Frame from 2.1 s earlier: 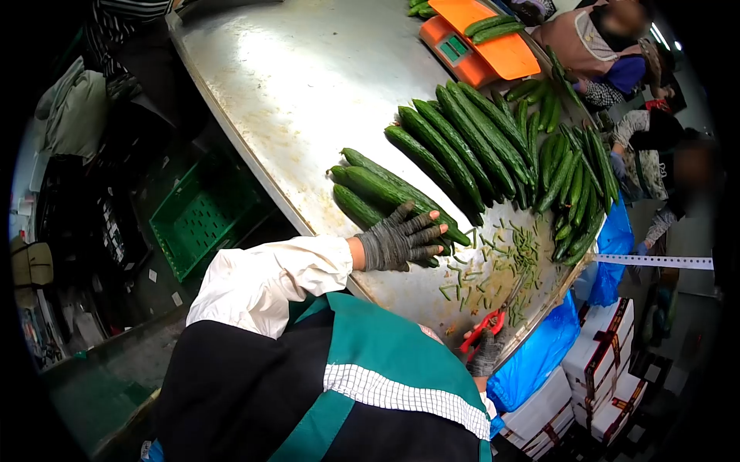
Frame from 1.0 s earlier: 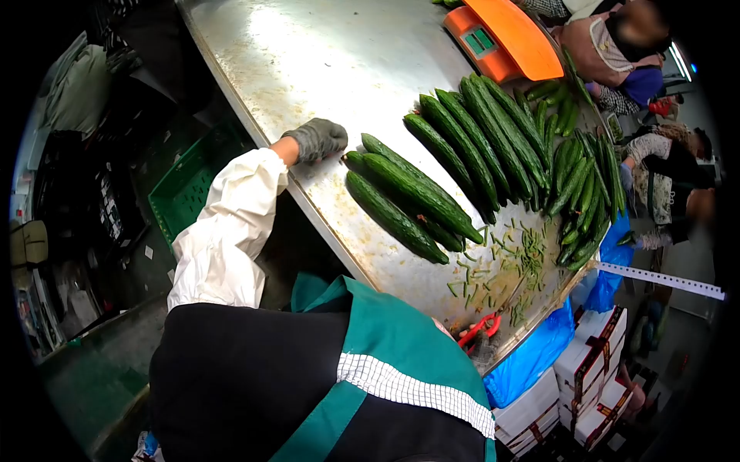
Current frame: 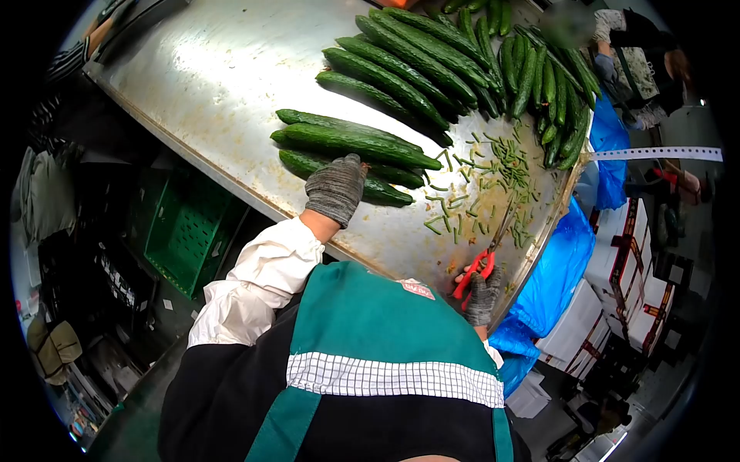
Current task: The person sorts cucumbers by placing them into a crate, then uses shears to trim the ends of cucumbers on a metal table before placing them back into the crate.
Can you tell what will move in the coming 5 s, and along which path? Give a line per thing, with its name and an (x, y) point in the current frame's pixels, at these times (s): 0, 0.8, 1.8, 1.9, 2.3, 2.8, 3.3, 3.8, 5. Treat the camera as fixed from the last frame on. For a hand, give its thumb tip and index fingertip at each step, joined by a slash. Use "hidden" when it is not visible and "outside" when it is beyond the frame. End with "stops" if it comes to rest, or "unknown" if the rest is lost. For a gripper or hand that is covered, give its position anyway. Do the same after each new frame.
red-handled shears: (484, 260) (504, 268) (480, 223) stops
small bunch of trimmed cucumbers: (353, 150) (353, 150) (353, 150) (353, 150) (352, 150) (361, 125) (362, 127) (365, 123) (383, 119)
large row of trimmed cucumbers: (405, 69) (405, 69) (405, 69) (405, 69) (405, 69) (405, 69) (412, 66) (415, 68) (427, 59)
left hand: (364, 168)/(354, 165) (432, 214)/(431, 207) (317, 164)/(330, 188) (317, 158)/(337, 182) (322, 149)/(342, 177) (335, 126)/(347, 151) (345, 122)/(346, 159) (352, 130)/(336, 154) (362, 128)/(349, 151)
right hand: (474, 272)/(480, 262) (496, 277)/(503, 267) (468, 248)/(491, 239) (468, 241)/(495, 228) (382, 126)/(400, 107) (370, 109)/(381, 95) (378, 73)/(378, 50) (383, 94)/(379, 55) (458, 125)/(473, 88)

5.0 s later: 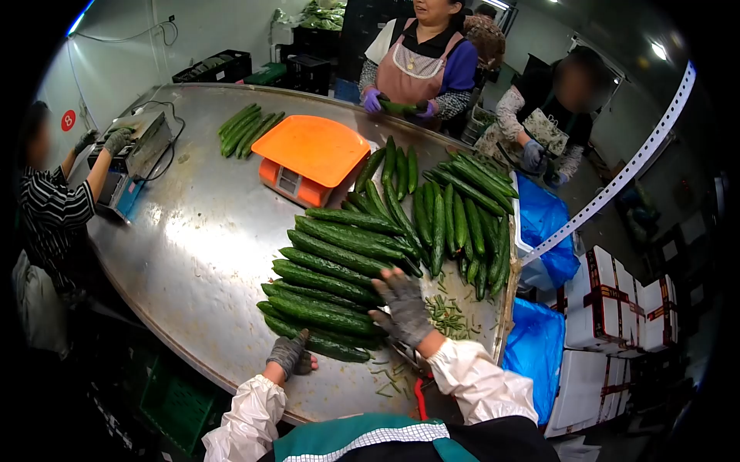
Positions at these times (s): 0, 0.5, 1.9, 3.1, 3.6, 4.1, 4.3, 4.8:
large row of trimmed cucumbers: (347, 252) (345, 254) (345, 254) (350, 247) (362, 240) stops
left hand: (306, 329)/(303, 345) (307, 356)/(289, 342) (320, 350)/(314, 312) unknown
right hand: (375, 314)/(378, 281) (440, 387)/(447, 374) (419, 244)/(425, 230) (416, 252)/(420, 221) (421, 260)/(424, 230) (375, 359)/(381, 333) (367, 371)/(372, 346) (434, 401)/(455, 388)

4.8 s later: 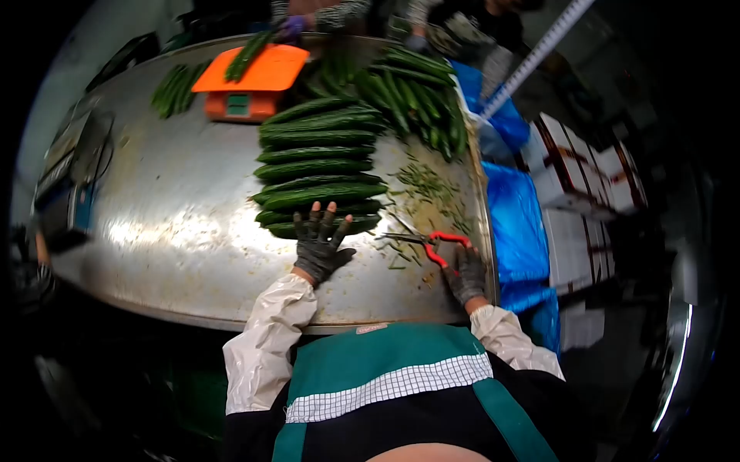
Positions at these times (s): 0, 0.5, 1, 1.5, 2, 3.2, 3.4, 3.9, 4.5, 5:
bunch of cucumbers with stems: hidden hidden (529, 369) (529, 369) (518, 371) stops
left hand: (352, 254)/(349, 217) (423, 251)/(431, 219) (492, 287)/(506, 260) (524, 359)/(536, 352) (488, 349)/(494, 347) (505, 358)/(491, 337) (506, 353)/(489, 335) (512, 351)/(489, 340) (518, 348)/(498, 350) (517, 337)/(502, 353)
right hand: (444, 268)/(458, 249) (457, 250)/(456, 251) (505, 311)/(509, 306) (515, 406)/(512, 414) (506, 407)/(497, 409) (517, 400)/(501, 401) (512, 405)/(496, 402) (513, 399)/(499, 398) (527, 397)/(514, 392) (519, 403)/(504, 395)

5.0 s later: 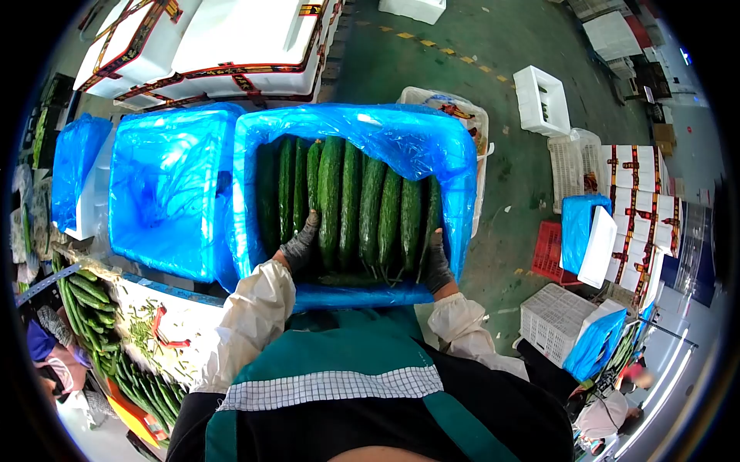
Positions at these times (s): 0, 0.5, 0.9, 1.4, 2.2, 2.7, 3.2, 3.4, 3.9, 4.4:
bunch of cucumbers with stems: (375, 210) (374, 210) (373, 209) (369, 203) (370, 205) (364, 200) (360, 198) (360, 199) (365, 205) (355, 218)
left hand: (311, 210)/(338, 223) (317, 213)/(332, 219) (328, 206)/(326, 211) (350, 219)/(335, 199) (339, 217)/(325, 206) (337, 227)/(342, 210) (338, 209)/(337, 191) (339, 207)/(339, 192) (341, 230)/(335, 205) (322, 256)/(308, 233)
right hand: (437, 227)/(415, 225) (426, 212)/(423, 211) (406, 236)/(403, 234) (419, 227)/(403, 222) (423, 223)/(407, 221) (417, 222)/(400, 222) (423, 201)/(399, 203) (424, 205)/(401, 208) (425, 212)/(401, 212) (427, 234)/(400, 231)

